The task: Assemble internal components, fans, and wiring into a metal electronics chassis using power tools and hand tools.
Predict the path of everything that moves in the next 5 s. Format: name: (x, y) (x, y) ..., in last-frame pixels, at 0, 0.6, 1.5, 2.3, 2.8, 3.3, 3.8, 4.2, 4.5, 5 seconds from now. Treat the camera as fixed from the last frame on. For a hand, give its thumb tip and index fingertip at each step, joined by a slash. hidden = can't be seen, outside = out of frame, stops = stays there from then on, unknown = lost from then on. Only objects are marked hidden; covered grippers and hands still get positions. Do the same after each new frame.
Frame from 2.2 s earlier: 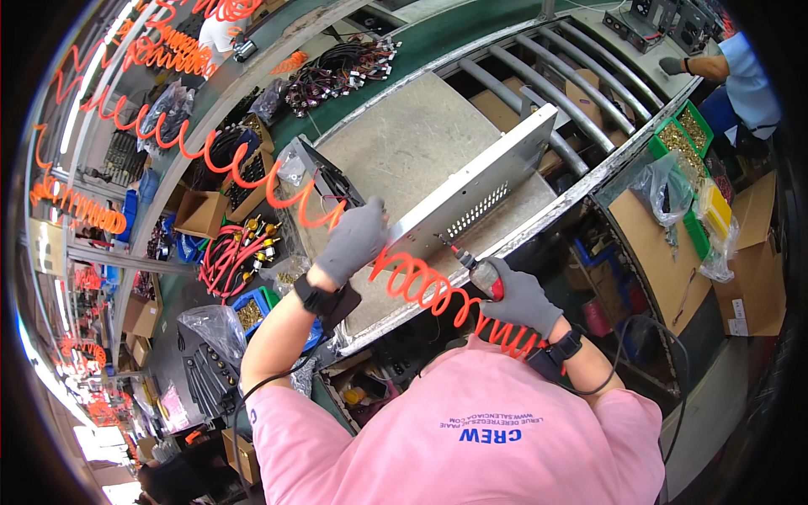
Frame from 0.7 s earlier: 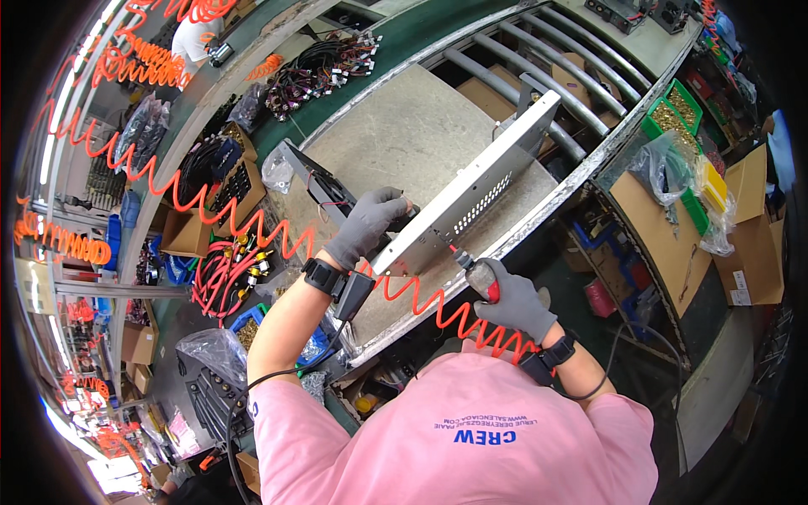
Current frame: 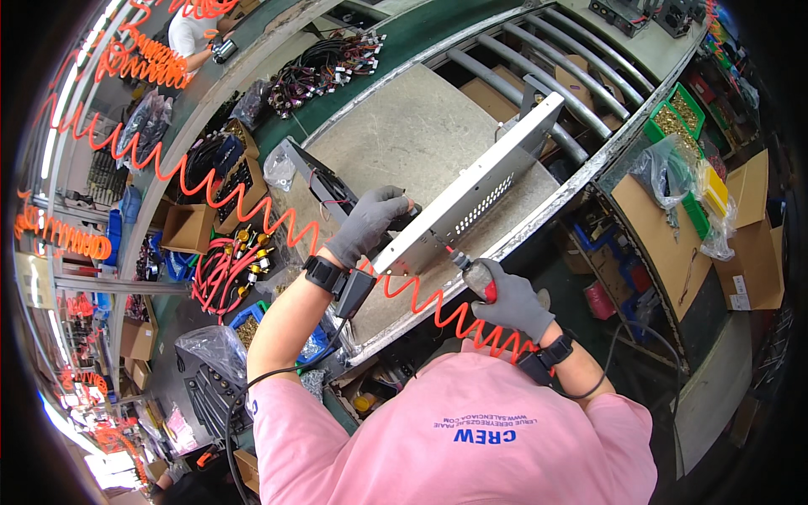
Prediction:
red pneumatic screwdriver: (475, 276) (476, 276) (475, 276) (476, 274) (476, 274) (478, 272) (454, 305) (373, 287) stops
left hand: (410, 202)/(413, 206) (417, 213)/(420, 218) (418, 225)/(424, 223) (416, 234)/(423, 227) (414, 235)/(423, 228) (422, 232)/(426, 224) (293, 261)/(305, 254) (363, 309)/(367, 303) (391, 263)/(403, 263) (482, 302)/(475, 304)
right hand: (477, 305)/(482, 261) (477, 306)/(484, 260) (474, 308)/(483, 263) (477, 305)/(485, 263) (478, 305)/(486, 263) (480, 303)/(488, 259) (466, 326)/(455, 293) (375, 332)/(359, 309) (376, 422)/(345, 406) (394, 431)/(379, 427)

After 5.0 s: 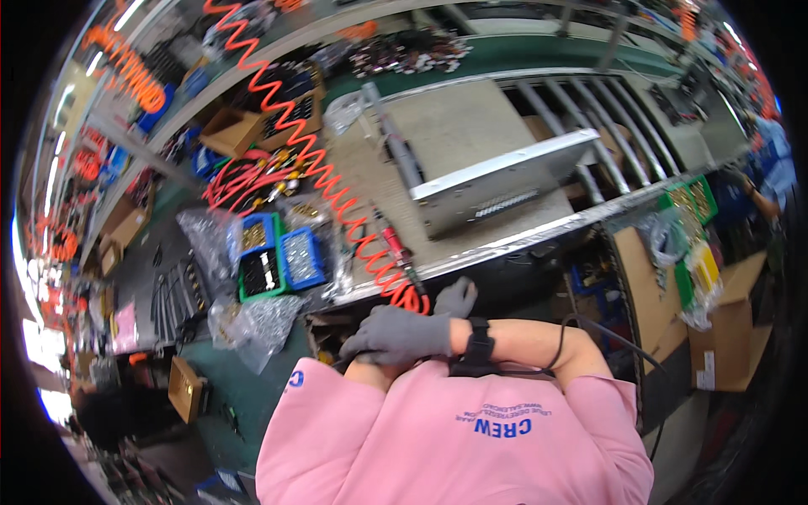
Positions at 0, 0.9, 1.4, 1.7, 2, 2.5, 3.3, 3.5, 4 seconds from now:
large gray work board: (664, 457) (664, 457) (664, 457) (664, 457) (664, 457) (664, 457) (664, 468) (663, 468) (672, 473)
left hand: (475, 288)/(468, 291) (564, 364)/(560, 357) (657, 463)/(672, 457) outside (586, 483)/(579, 487) (625, 399)/(625, 403) (636, 424)/(632, 427) (634, 431)/(630, 433) (635, 446)/(628, 446)
right hand: (364, 361)/(351, 352) (494, 340)/(488, 322) (613, 321)/(609, 319) (584, 313)/(580, 309) (591, 319)/(588, 315) (595, 350)/(595, 347) (598, 447)/(594, 456) (594, 448)/(590, 454) (615, 468)/(610, 459)

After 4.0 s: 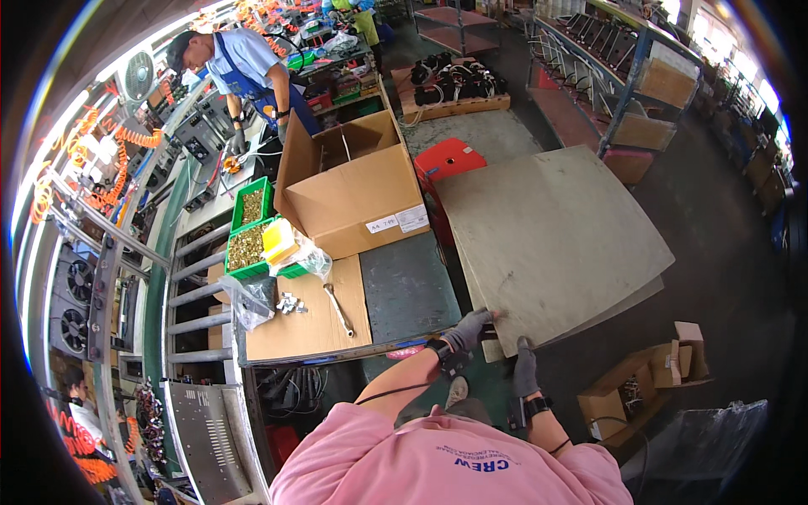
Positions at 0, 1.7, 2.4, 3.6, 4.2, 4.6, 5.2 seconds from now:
gray metal chassis with fans: (206, 439) (206, 439) (206, 439) (206, 439) (206, 439) (215, 453) (218, 454)
large gray work board: (553, 242) (220, 329) (208, 296) (198, 315) stops
left hand: (497, 312)/(501, 313) (174, 426)/(176, 389) (183, 378)/(189, 365) (208, 373)/(220, 367) (212, 472)/(212, 465) (210, 473)/(208, 467) outside
right hand: (523, 338)/(510, 345) (297, 282)/(299, 248) (200, 251)/(203, 253) (194, 289)/(200, 292) (199, 372)/(194, 375) (194, 404)/(190, 407) (188, 432)/(181, 434)

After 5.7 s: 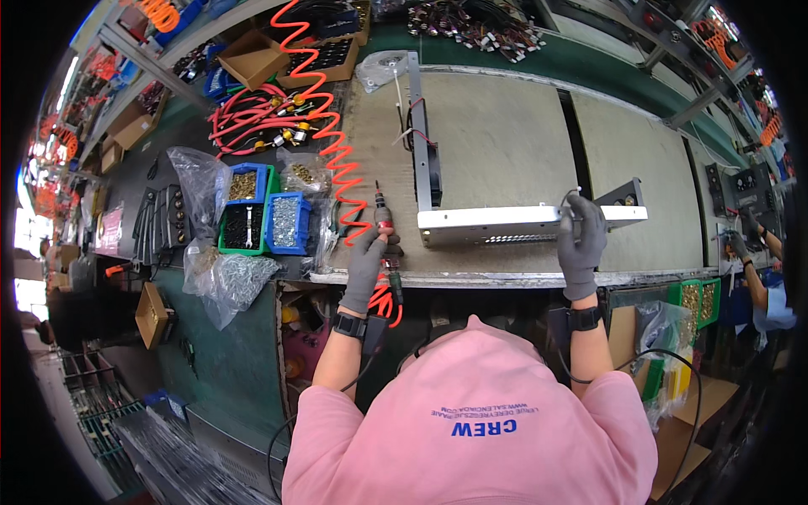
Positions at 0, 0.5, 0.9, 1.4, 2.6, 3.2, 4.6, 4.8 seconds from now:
red pneumatic screwdriver: (386, 242) (382, 241) (377, 201) stops
green-handled needle-nose pliers: (328, 230) (328, 230) (328, 230) hidden (327, 222) (442, 211) (558, 210) (560, 208)
left hand: (383, 237)/(390, 231) (387, 235)/(395, 231) (391, 220)/(399, 220) (428, 174)/(407, 151) (338, 239)/(323, 233) (424, 234)/(421, 181) (418, 207)/(403, 191) (417, 208)/(401, 192)
right hand: (569, 218)/(573, 201) (629, 234)/(645, 226) (620, 237)/(637, 230) (613, 197)/(636, 211) (530, 207)/(542, 171) (457, 222)/(419, 166) (575, 222)/(555, 230) (577, 225)/(557, 227)

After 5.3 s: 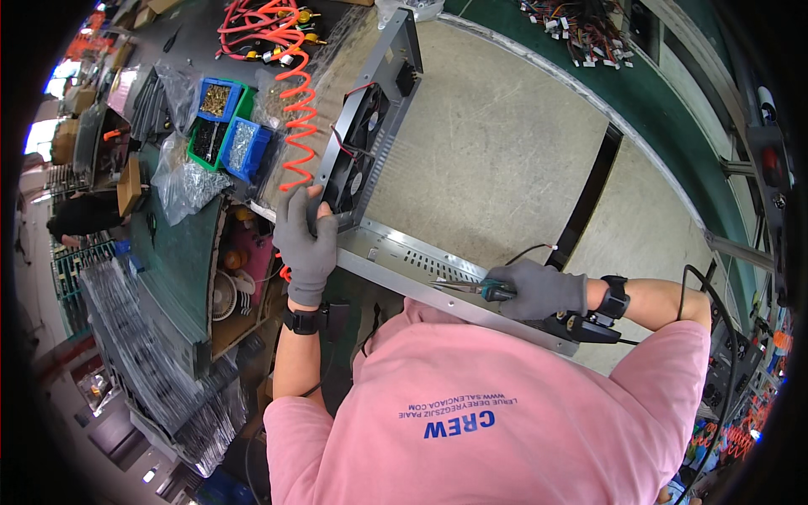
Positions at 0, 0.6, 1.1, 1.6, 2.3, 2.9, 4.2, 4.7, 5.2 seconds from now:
gray metal chassis with fans: (410, 263) (403, 263) (395, 263) (392, 262) (390, 263) (394, 265) (382, 251) (382, 247) (391, 252)
green-handled needle-nose pliers: (484, 289) (446, 255) (420, 257) (412, 254) (410, 253) (493, 239) (419, 260) (421, 262) (465, 273)
left hand: (322, 208)/(313, 188) (326, 210)/(317, 190) (325, 213)/(317, 191) (328, 214)/(318, 192) (327, 211)/(319, 190) (303, 172)/(310, 165) (392, 80)/(386, 45) (391, 80)/(388, 42) (382, 11)/(408, 18)
right hand: (505, 308)/(491, 294) (470, 282)/(456, 261) (446, 283)/(427, 260) (438, 270)/(422, 257) (451, 275)/(434, 264) (519, 276)/(515, 236) (443, 293)/(434, 270) (445, 292)/(441, 277) (473, 305)/(488, 266)

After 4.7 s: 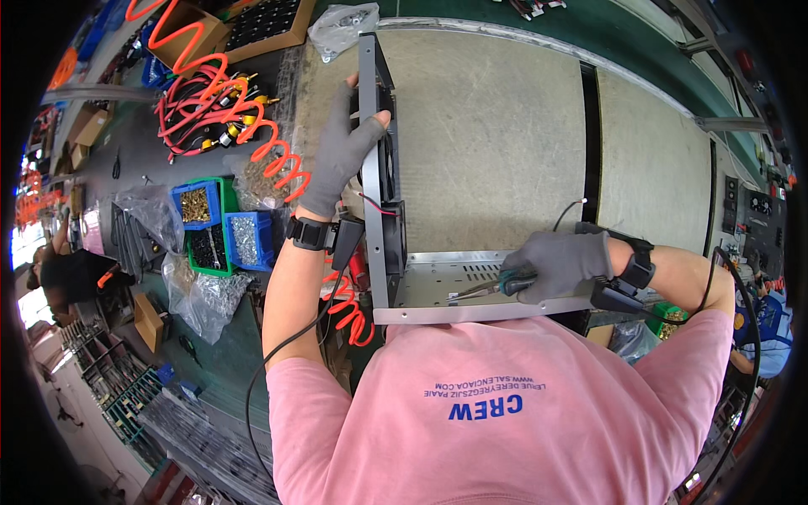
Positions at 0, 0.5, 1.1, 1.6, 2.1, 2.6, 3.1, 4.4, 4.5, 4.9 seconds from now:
gray metal chassis with fans: (448, 282) (449, 278) (481, 259) (531, 230) (537, 236) (542, 230) stops
green-handled needle-nose pliers: (500, 284) (551, 281) (573, 317) (581, 260) (554, 242) (538, 250) (553, 264) stops
left hand: (385, 116)/(357, 75) (334, 44)/(359, 40) (291, 1)/(307, 56) (507, 295)/(460, 262) (528, 306)/(540, 285) (611, 429)/(633, 417) (592, 316)/(585, 293) (578, 337)/(579, 324) stops
right hand: (526, 297)/(513, 283) (555, 297)/(555, 258) (546, 301)/(568, 287) (553, 242)/(552, 238) (523, 240)/(542, 223) (527, 224)/(539, 210) (605, 217)/(606, 206) (575, 226)/(575, 216) (572, 230)/(570, 221) (557, 239)/(557, 227)

